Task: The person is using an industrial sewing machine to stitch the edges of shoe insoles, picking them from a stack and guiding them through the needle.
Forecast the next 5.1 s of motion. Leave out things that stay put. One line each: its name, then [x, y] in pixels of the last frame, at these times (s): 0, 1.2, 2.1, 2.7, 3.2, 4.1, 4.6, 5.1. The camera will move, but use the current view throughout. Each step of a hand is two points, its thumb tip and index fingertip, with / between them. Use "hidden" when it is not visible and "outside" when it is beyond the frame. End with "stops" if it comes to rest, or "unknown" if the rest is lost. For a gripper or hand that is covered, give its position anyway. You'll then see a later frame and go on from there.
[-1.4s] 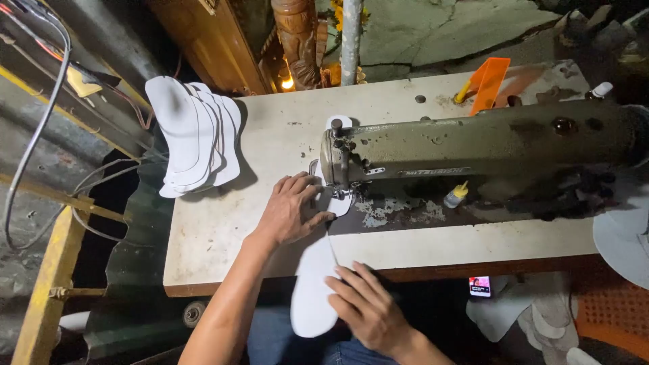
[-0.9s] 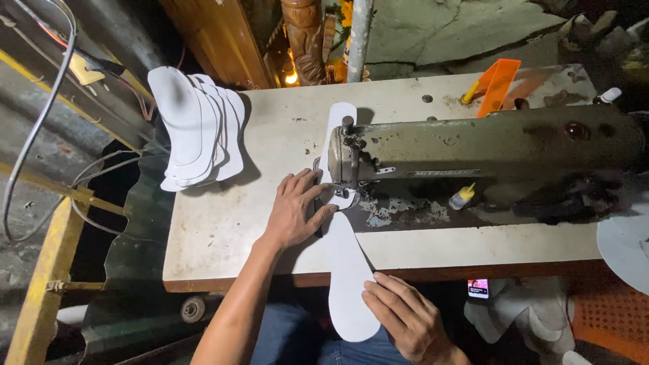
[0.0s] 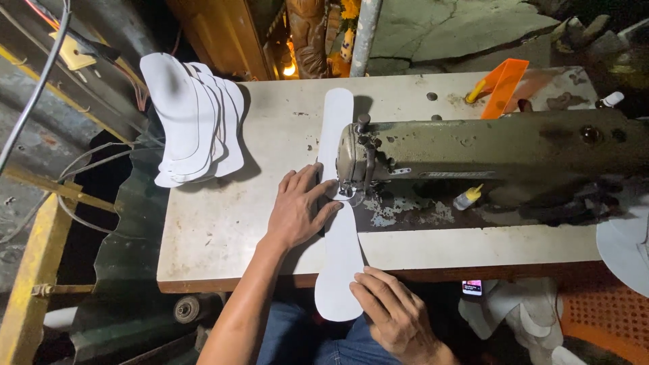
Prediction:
white shoe insole: [333, 140] [312, 135] [256, 168] [182, 109] stops
white shoe insole: [341, 259] [338, 250] [338, 246] [342, 238] [341, 232] [341, 222] [341, 218] [342, 213]
left hand: [338, 204]/[335, 183] [324, 187]/[317, 168] [211, 206]/[217, 197] [322, 296]/[314, 254] [328, 297]/[324, 259] [329, 281]/[327, 252] [329, 275]/[328, 249] [330, 272]/[329, 244]
right hand: [385, 292]/[354, 285] [366, 278]/[347, 275] [353, 286]/[344, 265] [338, 299]/[345, 253] [352, 256]/[359, 225] [349, 243]/[359, 208] stops

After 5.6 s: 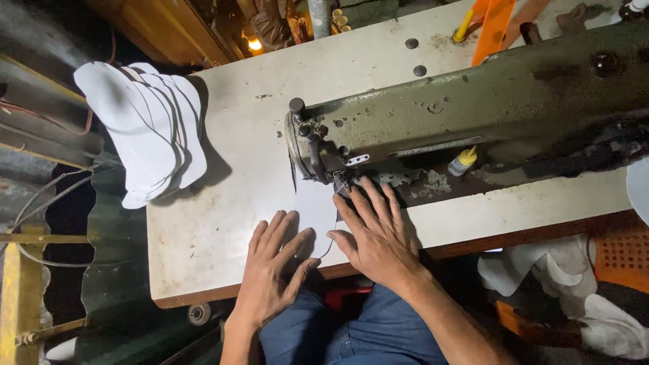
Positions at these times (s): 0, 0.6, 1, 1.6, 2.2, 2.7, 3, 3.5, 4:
white shoe insole: [316, 198] [315, 193] [314, 191] [313, 188] [309, 184] [305, 180] [305, 181] [302, 168] [295, 163]
left hand: [313, 261]/[311, 229] [312, 255]/[308, 221] [310, 252]/[307, 216] [310, 244]/[305, 209] [315, 236]/[306, 207] [319, 232]/[307, 198] [320, 230]/[305, 196] [322, 226]/[305, 194] [312, 222]/[298, 189]

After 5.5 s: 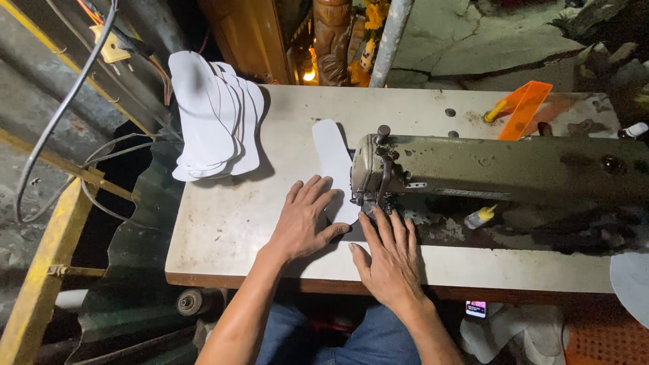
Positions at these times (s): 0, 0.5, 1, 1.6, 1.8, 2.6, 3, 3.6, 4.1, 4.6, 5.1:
white shoe insole: [337, 173] [334, 172] [331, 170] [326, 170] [325, 171] [314, 180] [314, 191] [316, 205] [314, 217] [328, 236] [329, 236]
left hand: [346, 225]/[339, 191] [349, 224]/[336, 190] [349, 224]/[341, 185] [351, 221]/[340, 187] [354, 222]/[341, 188] [345, 218]/[331, 193] [339, 220]/[329, 196] [322, 239]/[310, 208] [291, 259]/[277, 235] [305, 303]/[299, 280] [306, 300]/[304, 288]

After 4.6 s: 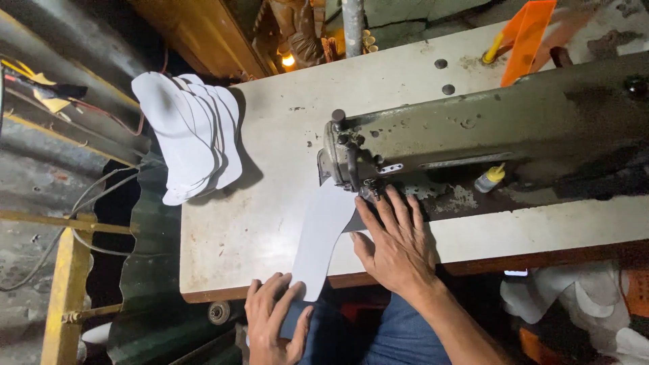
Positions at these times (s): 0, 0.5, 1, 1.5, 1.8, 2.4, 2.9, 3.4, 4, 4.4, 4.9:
white shoe insole: [321, 235] [323, 234] [327, 232] [331, 226] [335, 220] [336, 213] [338, 208] [338, 201] [335, 194] [333, 190] [332, 180]
left hand: [310, 308]/[300, 286] [310, 305]/[306, 293] [322, 304]/[318, 293] [335, 296]/[326, 286] [341, 290]/[331, 278] [350, 279]/[339, 266] [358, 273]/[343, 259] [362, 263]/[345, 245] [360, 253]/[345, 238] [356, 248]/[342, 232] [346, 242]/[337, 224]
right hand: [355, 236]/[357, 197] [352, 237]/[355, 200] [352, 236]/[352, 200] [355, 233]/[353, 198] [359, 229]/[353, 197] [360, 226]/[354, 196] [367, 225]/[355, 197] stops

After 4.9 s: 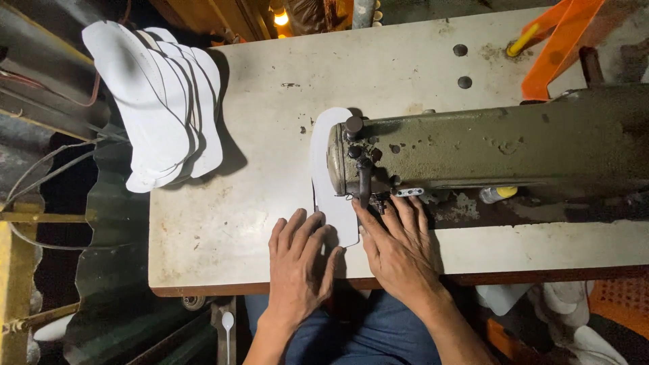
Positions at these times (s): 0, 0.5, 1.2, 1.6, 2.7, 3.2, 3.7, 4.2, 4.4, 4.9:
white shoe insole: [328, 178] [327, 168] [330, 155] [330, 151] [325, 139] [317, 138] [302, 149] [288, 177] [282, 189] [286, 216]
left hand: [338, 250]/[330, 229] [332, 238]/[325, 216] [329, 224]/[329, 186] [334, 221]/[331, 185] [340, 208]/[334, 176] [342, 206]/[331, 178] [339, 210]/[328, 185] [329, 226]/[325, 200] [331, 233]/[326, 206] [342, 245]/[329, 217]

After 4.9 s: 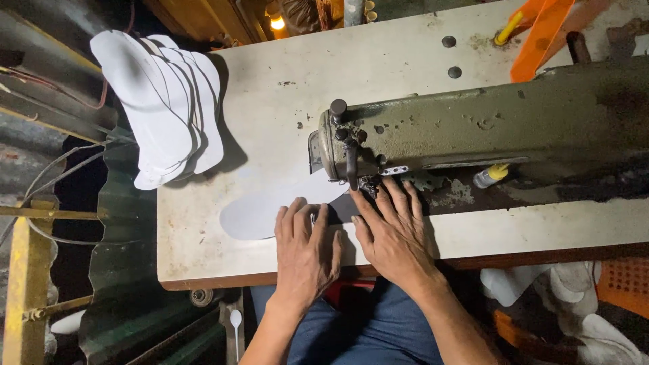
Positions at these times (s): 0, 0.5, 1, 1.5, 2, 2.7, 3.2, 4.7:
white shoe insole: [284, 206] [306, 228] [324, 229] [336, 229] [334, 222] [335, 213] [334, 206] [332, 188]
left hand: [339, 232]/[325, 205] [349, 255]/[344, 219] [331, 282]/[316, 251] [337, 303]/[329, 284] [333, 297]/[325, 268] [325, 283]/[321, 259] [324, 275]/[319, 252] [320, 253]/[319, 232]

